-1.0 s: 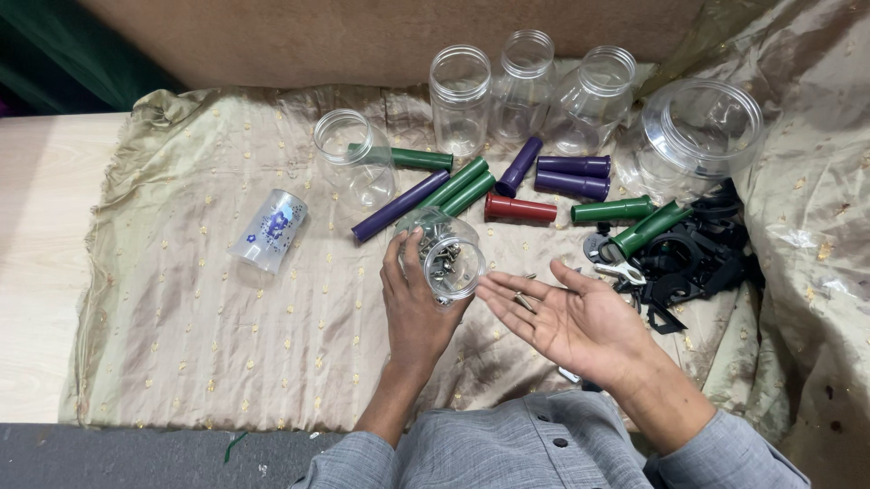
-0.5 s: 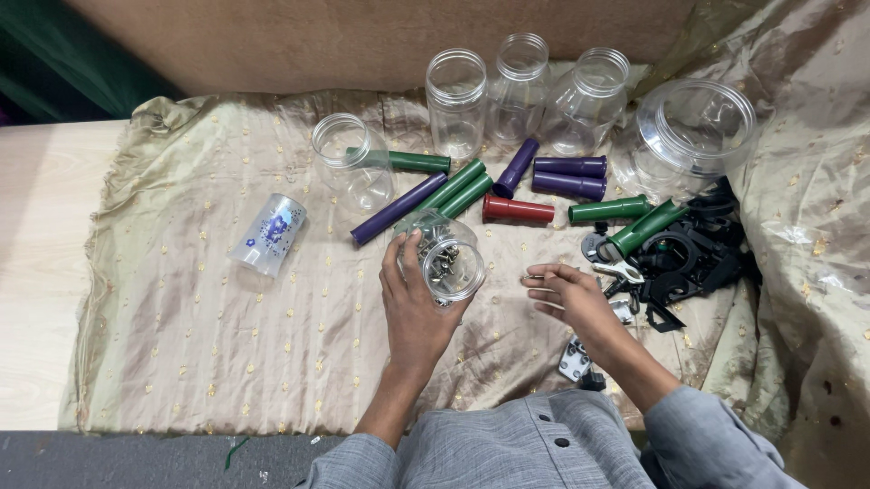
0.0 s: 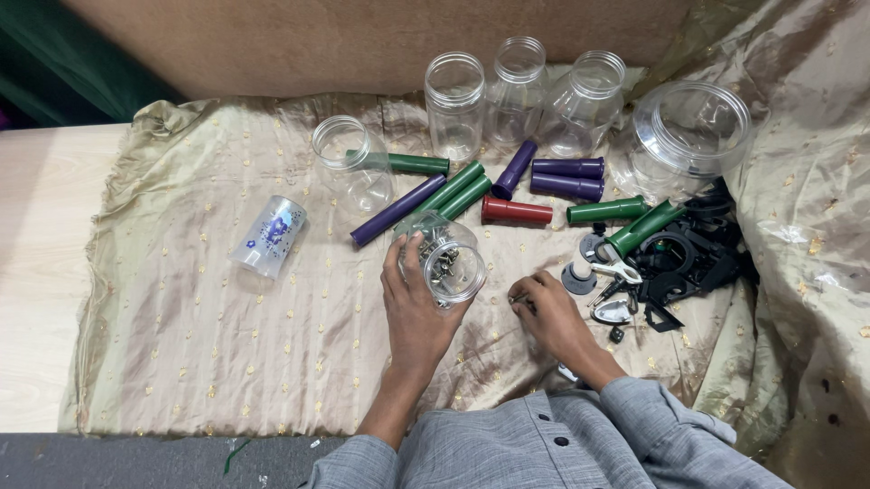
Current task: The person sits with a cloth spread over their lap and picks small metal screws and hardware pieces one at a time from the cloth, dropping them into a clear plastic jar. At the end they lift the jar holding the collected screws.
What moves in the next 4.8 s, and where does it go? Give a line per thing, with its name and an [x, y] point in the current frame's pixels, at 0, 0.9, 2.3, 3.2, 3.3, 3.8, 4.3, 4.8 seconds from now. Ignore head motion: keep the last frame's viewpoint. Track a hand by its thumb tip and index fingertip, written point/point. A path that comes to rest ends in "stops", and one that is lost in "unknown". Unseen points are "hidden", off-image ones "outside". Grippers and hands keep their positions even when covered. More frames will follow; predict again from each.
clear plastic jar with screws: [442, 261] [444, 261] [330, 282] [304, 242] [305, 242] [396, 247] [396, 214] [455, 279]
small metal screw: [523, 302] [505, 344] hidden hidden hidden hidden hidden hidden
left hand: [480, 287]/[416, 234] [476, 295]/[417, 236] [282, 292]/[285, 283] [340, 260]/[259, 226] [328, 258]/[249, 230] [387, 228]/[421, 197] [364, 200]/[441, 165] [402, 241]/[464, 234]
right hand: [515, 309]/[516, 298] [524, 301]/[469, 316] [542, 350]/[557, 305] [542, 357]/[555, 300] stops

